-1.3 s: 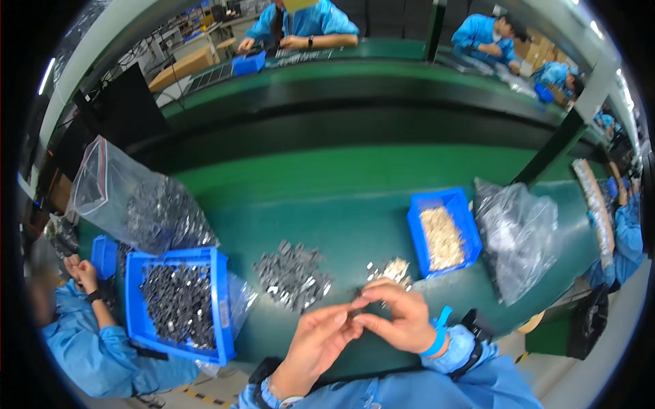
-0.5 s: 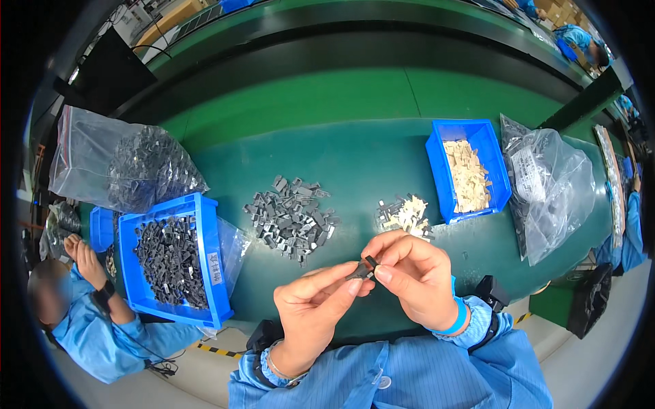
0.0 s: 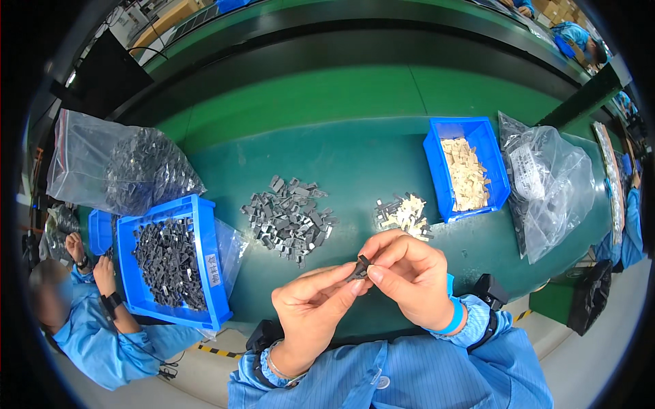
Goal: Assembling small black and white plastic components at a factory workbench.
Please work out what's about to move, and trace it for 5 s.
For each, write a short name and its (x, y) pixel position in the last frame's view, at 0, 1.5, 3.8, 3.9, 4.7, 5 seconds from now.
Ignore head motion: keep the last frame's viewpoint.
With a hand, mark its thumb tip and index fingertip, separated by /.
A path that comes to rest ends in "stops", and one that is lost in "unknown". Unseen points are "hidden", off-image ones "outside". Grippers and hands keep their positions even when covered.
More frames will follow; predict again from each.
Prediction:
small black plastic component with film tab: (359, 269) (364, 284) hidden hidden hidden hidden
small cream-backed adhesive tab: hidden hidden hidden hidden (396, 245) (366, 265)
left hand: (357, 287)/(353, 264) (356, 297)/(357, 280) (206, 306)/(189, 287) (225, 306)/(211, 288) (378, 278)/(392, 266) (367, 287)/(379, 267)
right hand: (372, 274)/(375, 268) (374, 286)/(376, 286) (396, 233)/(396, 221) (394, 231)/(396, 221) (405, 249)/(404, 239) (378, 288)/(378, 274)

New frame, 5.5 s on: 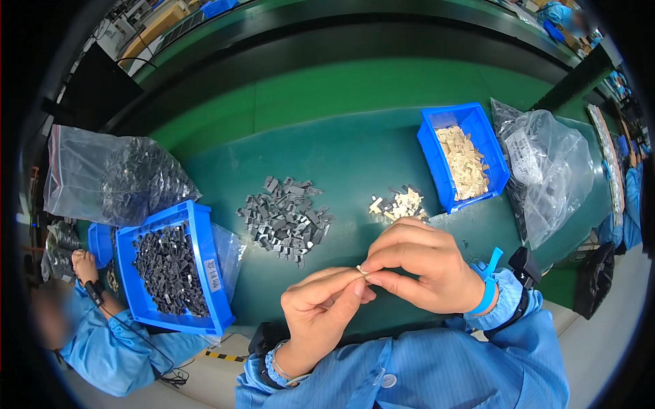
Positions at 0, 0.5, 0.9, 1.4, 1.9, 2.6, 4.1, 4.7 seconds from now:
left hand: (364, 285)/(369, 275) (363, 288)/(365, 279) (350, 278)/(357, 270) (344, 272)/(339, 258) (345, 271)/(342, 259) (343, 278)/(353, 268) (367, 283)/(358, 274) (330, 206)/(329, 205)
right hand: (374, 277)/(372, 265) (382, 255)/(381, 255) (371, 272)/(362, 266) (363, 276)/(356, 268) (362, 277)/(354, 269) (363, 274)/(357, 268) (380, 266)/(384, 259) (391, 233)/(393, 233)

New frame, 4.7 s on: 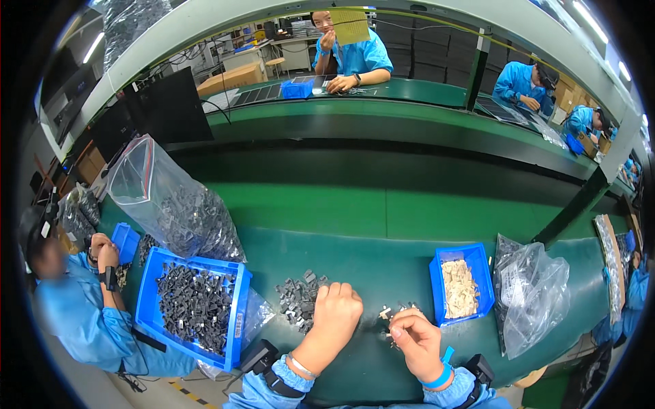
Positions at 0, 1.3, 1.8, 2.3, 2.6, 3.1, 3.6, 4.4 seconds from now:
small cream-backed adhesive tab: hidden hidden hidden (393, 325) (379, 341) (361, 354) (365, 347) (361, 342)
small dark gray plastic component: hidden hidden hidden (381, 345) (371, 353) (366, 365) (366, 358) (356, 348)
left hand: (350, 303)/(349, 302) (347, 297)/(346, 292) (348, 299)/(348, 298) (366, 345)/(375, 335) (357, 356)/(364, 347) (358, 372)/(365, 348) (361, 371)/(367, 346) (355, 358)/(355, 340)
right hand: (392, 332)/(393, 332) (396, 323)/(396, 325) (402, 320)/(400, 323) (393, 352)/(418, 318) (367, 363)/(387, 334) (371, 371)/(378, 348) (373, 367)/(378, 342) (369, 346)/(370, 345)

